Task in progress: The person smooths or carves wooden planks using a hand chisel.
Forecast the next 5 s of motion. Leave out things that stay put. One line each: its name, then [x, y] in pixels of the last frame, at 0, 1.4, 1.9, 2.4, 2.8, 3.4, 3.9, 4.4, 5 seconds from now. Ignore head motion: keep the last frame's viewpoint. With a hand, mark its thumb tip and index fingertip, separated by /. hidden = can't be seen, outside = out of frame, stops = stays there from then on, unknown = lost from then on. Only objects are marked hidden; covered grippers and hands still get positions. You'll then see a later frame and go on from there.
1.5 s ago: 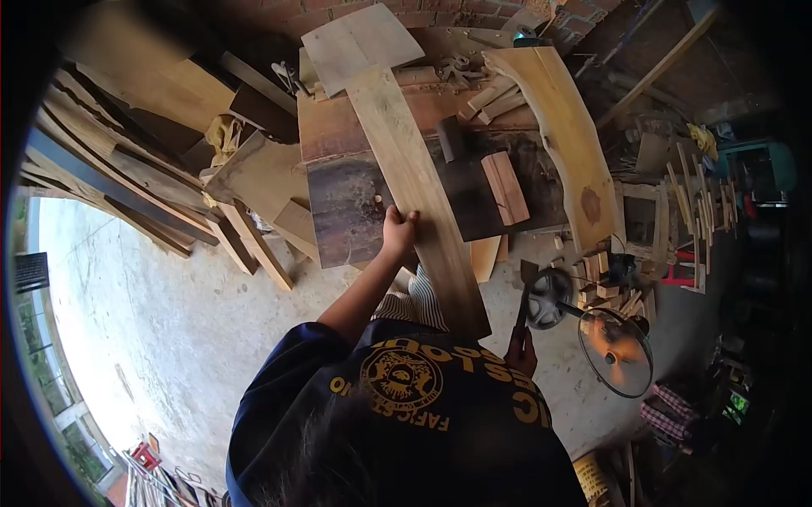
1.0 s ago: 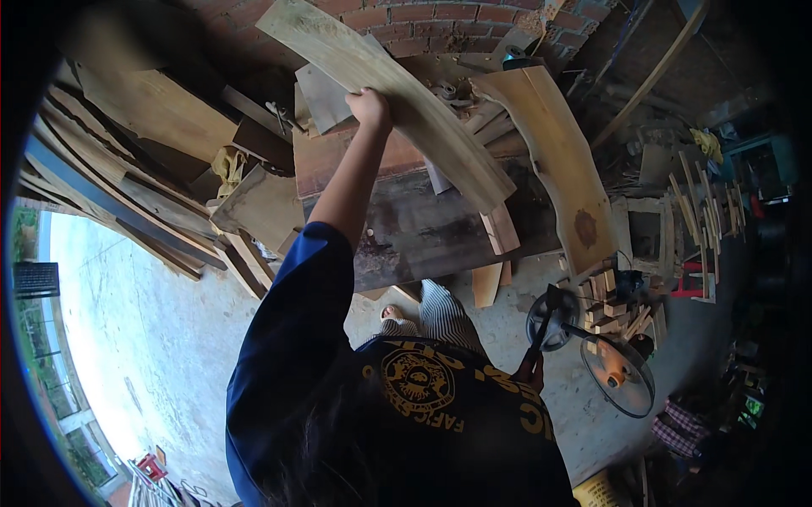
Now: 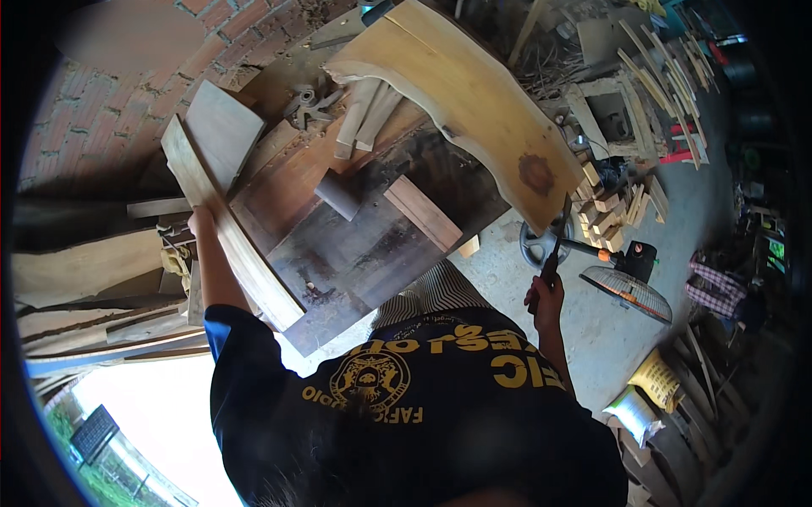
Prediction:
narrow pale wooden plank: [226, 223] [243, 241] stops
wide yellow live-edge wood slab with a knot: [476, 101] [363, 163] [368, 240] [377, 252] [367, 250] [361, 260] [361, 265] [343, 279] [343, 279]
wide-blade hand chisel: [553, 253] [558, 258] [500, 323] [499, 309] [503, 296] [466, 329] [433, 306] [428, 286] [405, 262]
left hand: [192, 203]/[199, 214] [305, 191]/[323, 184] [318, 243]/[333, 244] [328, 245]/[337, 247] [367, 286]/[375, 292] [365, 289]/[372, 295] [368, 292]/[365, 299] [452, 335]/[450, 308] [428, 300]/[427, 284]
right hand: [536, 278]/[539, 274] [522, 292]/[526, 268] [492, 323]/[490, 302] [494, 342]/[489, 323] [494, 325]/[486, 314] [488, 369]/[486, 334] [447, 335]/[444, 309] [447, 329]/[445, 311] [424, 300]/[426, 295]

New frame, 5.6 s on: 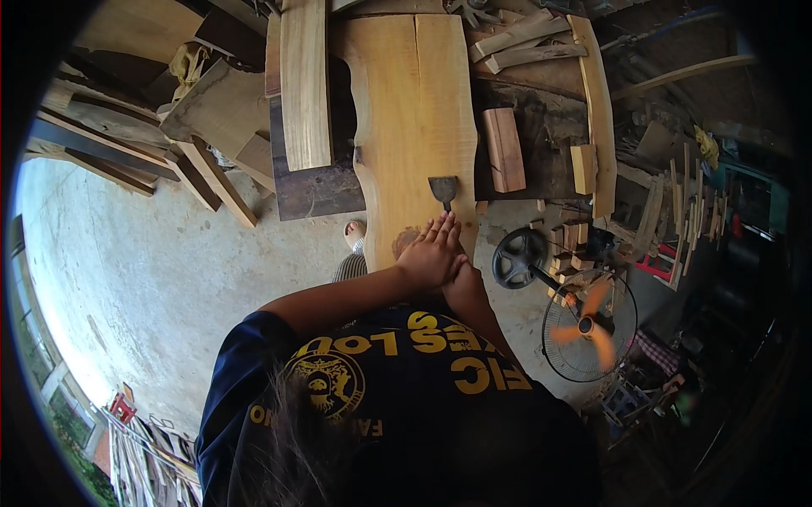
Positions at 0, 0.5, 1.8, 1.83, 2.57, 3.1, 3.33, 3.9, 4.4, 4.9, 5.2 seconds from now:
wide-blade hand chisel: [448, 210] [435, 74] [451, 122] [458, 138] [492, 227] [491, 217] [491, 220] [492, 243] [488, 241] [485, 223] [492, 215]
left hand: [462, 256]/[455, 223] [448, 104]/[436, 77] [423, 203]/[411, 163] [424, 203]/[412, 163] unknown
right hand: [450, 256]/[451, 240] [438, 105]/[439, 89] [455, 155]/[456, 134] [460, 172]/[462, 149] [494, 261]/[495, 238] [491, 251]/[493, 227] [491, 254]/[494, 230] [493, 276]/[494, 254] [490, 272]/[490, 251] [488, 254]/[490, 231] [489, 249]/[497, 226]

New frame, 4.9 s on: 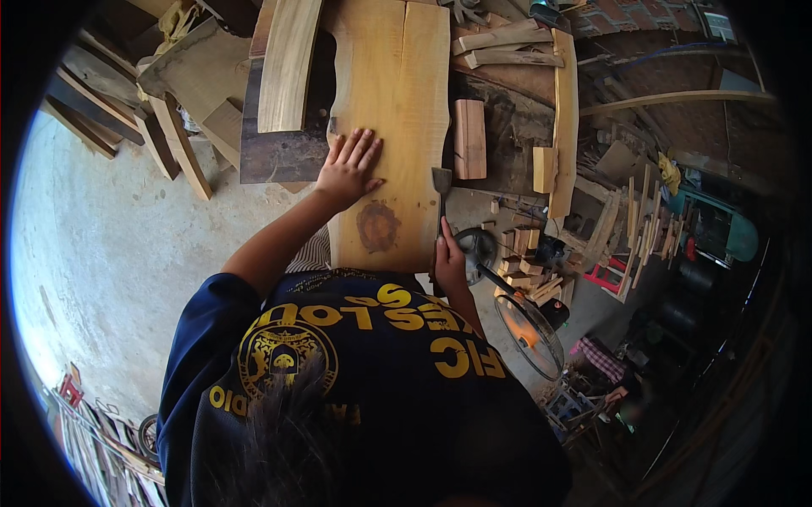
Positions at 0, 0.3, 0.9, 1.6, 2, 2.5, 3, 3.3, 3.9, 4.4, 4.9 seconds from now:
wide-blade hand chisel: [443, 209] [451, 201] [452, 238] [430, 259] [420, 282] [420, 290] [411, 105] [407, 59] [401, 119] [403, 33] [402, 31]
left hand: [382, 181]/[378, 139] [382, 180]/[378, 139] [436, 187]/[437, 188] [407, 171]/[417, 157] [377, 164]/[385, 135] [410, 144]/[421, 119] [345, 160]/[333, 128] [341, 180]/[311, 151] [345, 182]/[327, 157] [349, 184]/[330, 163] [354, 184]/[335, 161]
right hand: [442, 239]/[446, 218] [445, 234]/[454, 213] [440, 266]/[440, 263] [423, 303]/[441, 280] [418, 320]/[426, 298] [422, 334]/[428, 311] [411, 145]/[415, 126] [408, 84]/[414, 68] [395, 163]/[405, 139] [398, 56]/[406, 41] [398, 56]/[406, 39]

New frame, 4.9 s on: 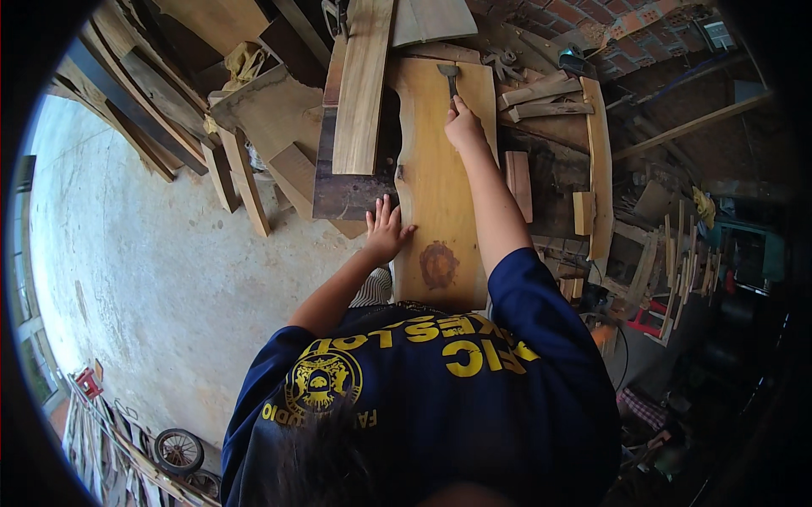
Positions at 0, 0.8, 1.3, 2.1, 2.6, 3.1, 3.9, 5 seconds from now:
wide yellow live-edge wood slab with a knot: [444, 175] [444, 175] [444, 175] [444, 175] [444, 175] [444, 175] [437, 177] [459, 194]
wide-blade hand chisel: [453, 89] [439, 213] [428, 200] [458, 276] [457, 244] [460, 285] [462, 294] [507, 286]
left hand: [414, 228]/[396, 207] [410, 234]/[400, 206] [411, 234]/[399, 205] [396, 238]/[389, 233] [395, 234]/[392, 237] [391, 235]/[387, 241] [397, 238]/[387, 238] [422, 269]/[421, 259]
right hand: [451, 112]/[457, 96] [450, 258]/[450, 232] [438, 243]/[438, 217] [463, 313]/[467, 290] [449, 280]/[459, 257] [459, 327]/[465, 304] [459, 330]/[472, 315] [491, 310]/[486, 311]

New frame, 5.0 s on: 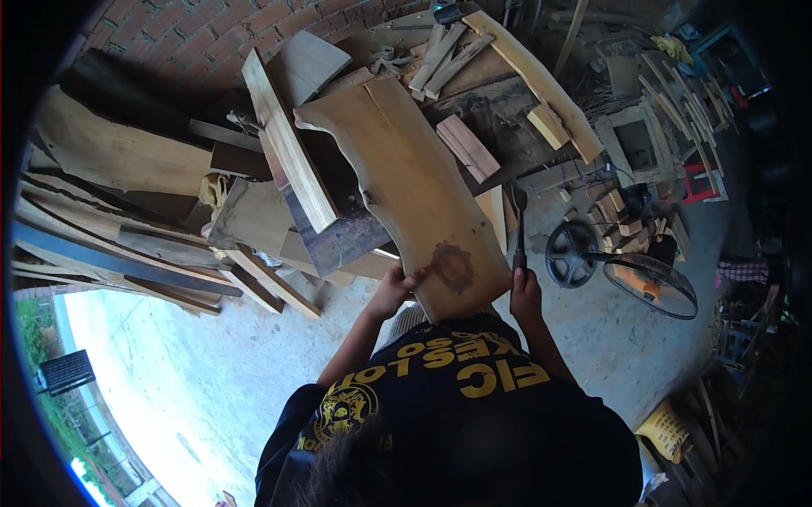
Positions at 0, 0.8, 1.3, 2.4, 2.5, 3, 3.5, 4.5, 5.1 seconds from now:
wide yellow live-edge wood slab with a knot: [411, 188] [364, 175] [410, 165] [439, 189] [439, 186] [432, 192] [431, 193] [431, 187] [433, 185]
wide-blade hand chisel: [520, 238] [443, 237] [464, 230] [481, 253] [465, 256] [455, 261] [451, 258] [404, 120] [394, 116]
left hand: [422, 268]/[423, 260] [410, 286]/[397, 280] [454, 249]/[443, 255] [420, 265]/[422, 260] [423, 267]/[424, 260] [423, 274]/[420, 259] [421, 274]/[417, 262] [428, 274]/[423, 261] [432, 274]/[427, 264]
right hand: [517, 269]/[517, 273] [427, 298]/[432, 282] [458, 304]/[462, 269] [494, 297]/[499, 265] [482, 292]/[481, 268] [480, 295]/[470, 269] [474, 293]/[466, 269] [414, 144]/[411, 129] [403, 141]/[403, 124]

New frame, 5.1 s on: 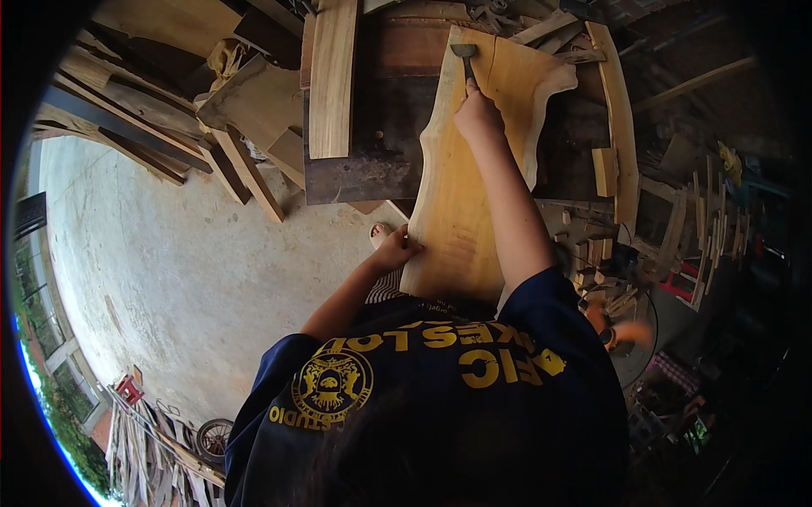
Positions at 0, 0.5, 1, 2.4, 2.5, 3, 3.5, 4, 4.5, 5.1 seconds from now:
wide yellow live-edge wood slab with a knot: [472, 165] [473, 160] [476, 157] [474, 159] [470, 158] [470, 158] [469, 155] [468, 157] [469, 158] [506, 140]
wide-blade hand chisel: [468, 71] [462, 58] [467, 100] [532, 197] [531, 190] [530, 187] [527, 172] [520, 196] [527, 172] [551, 224]
left hand: [424, 246]/[421, 232] [425, 251]/[420, 235] [428, 250]/[423, 239] [424, 242]/[409, 234] [419, 242]/[405, 227] [410, 243]/[399, 222] [411, 240]/[400, 218] [411, 239]/[400, 218] [422, 231]/[414, 228] [443, 194]/[435, 210]
right hand: [465, 102]/[472, 84] [460, 91]/[466, 73] [468, 140]/[473, 118] [522, 235]/[533, 211] [524, 230]/[533, 207] [522, 227]/[531, 206] [516, 211]/[527, 190] [509, 237]/[522, 215] [505, 210]/[522, 201] [521, 245]/[531, 232]

